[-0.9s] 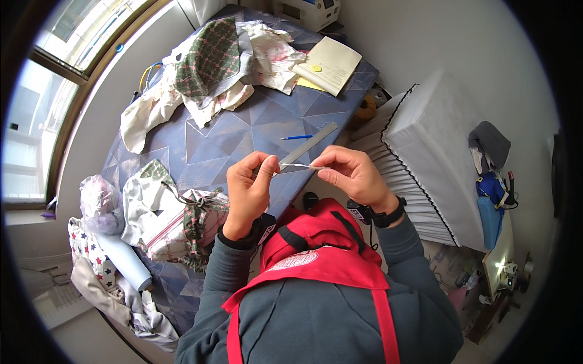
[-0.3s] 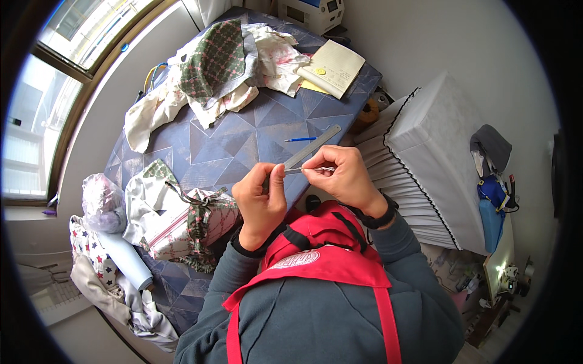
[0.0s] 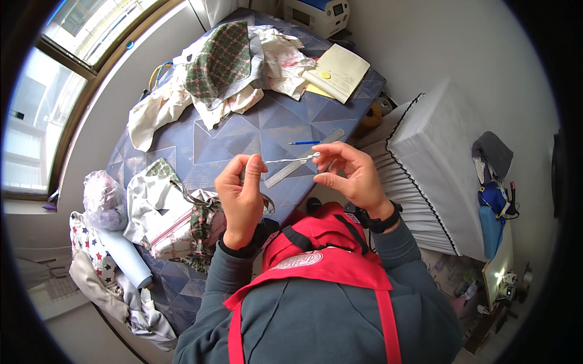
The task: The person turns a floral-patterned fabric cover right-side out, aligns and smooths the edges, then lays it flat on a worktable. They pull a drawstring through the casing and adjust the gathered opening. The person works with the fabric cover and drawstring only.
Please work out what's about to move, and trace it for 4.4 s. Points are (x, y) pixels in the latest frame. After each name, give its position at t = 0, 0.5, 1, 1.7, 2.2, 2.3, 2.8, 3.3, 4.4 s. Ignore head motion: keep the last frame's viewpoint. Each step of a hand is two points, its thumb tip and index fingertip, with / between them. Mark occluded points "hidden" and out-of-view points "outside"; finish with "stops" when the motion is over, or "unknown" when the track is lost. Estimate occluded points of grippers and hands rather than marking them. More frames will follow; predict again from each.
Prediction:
white twisted threading wire: (293, 160) (306, 163) (310, 167) (308, 171) (312, 169) (310, 175) (317, 170) (314, 178) (295, 175)
green patterned fabric drawstring: (268, 202) (273, 182) (237, 195) (283, 209) (244, 209) (251, 211) (285, 222) (277, 208) (280, 188)
left hand: (256, 158)/(263, 171) (294, 167)/(295, 175) (302, 176)/(297, 179) (296, 167)/(299, 176) (296, 175)/(296, 178) (294, 172)/(295, 177) (298, 175)/(302, 190) (292, 176)/(294, 184) (293, 179)/(291, 181)
right hand: (316, 176)/(313, 160) (308, 166)/(306, 160) (317, 158)/(315, 168) (321, 159)/(311, 168) (312, 180)/(318, 178) (311, 184)/(318, 180) (333, 145)/(338, 149) (337, 178)/(337, 181) (309, 181)/(306, 176)

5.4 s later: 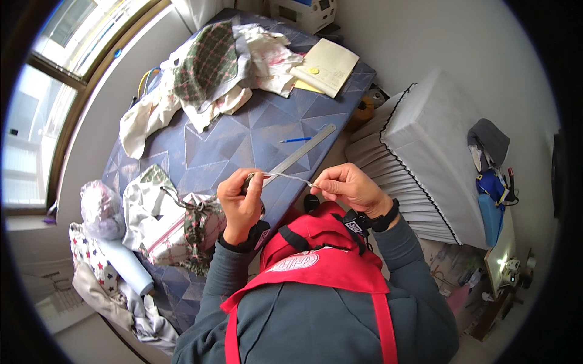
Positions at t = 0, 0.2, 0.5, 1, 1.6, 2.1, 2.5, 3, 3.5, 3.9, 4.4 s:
white twisted threading wire: (288, 177) (283, 178) (284, 168) (307, 218) (307, 184) (311, 171) (318, 160) (312, 163) (306, 169) (305, 180) (307, 195)
green patterned fabric drawstring: (247, 183) (241, 184) (245, 178) (272, 195) (249, 192) (268, 196) (268, 194) (265, 196) (265, 194) (259, 198) (268, 224)
left hand: (257, 171)/(262, 174) (250, 172)/(257, 176) (258, 168)/(266, 172) (283, 197)/(280, 203) (267, 186)/(269, 187) (280, 189)/(280, 185) (282, 180)/(286, 181) (275, 178)/(282, 180) (286, 181)/(287, 184) (284, 187)/(284, 188) (286, 194)/(290, 202)
right hand: (316, 184)/(312, 189) (313, 186)/(314, 184) (308, 176)/(307, 171) (299, 187)/(294, 193) (323, 191)/(319, 197) (316, 167)/(314, 173) (300, 172)/(299, 168) (310, 167)/(312, 163) (310, 170)/(314, 159) (329, 175)/(329, 172) (317, 190)/(308, 191)

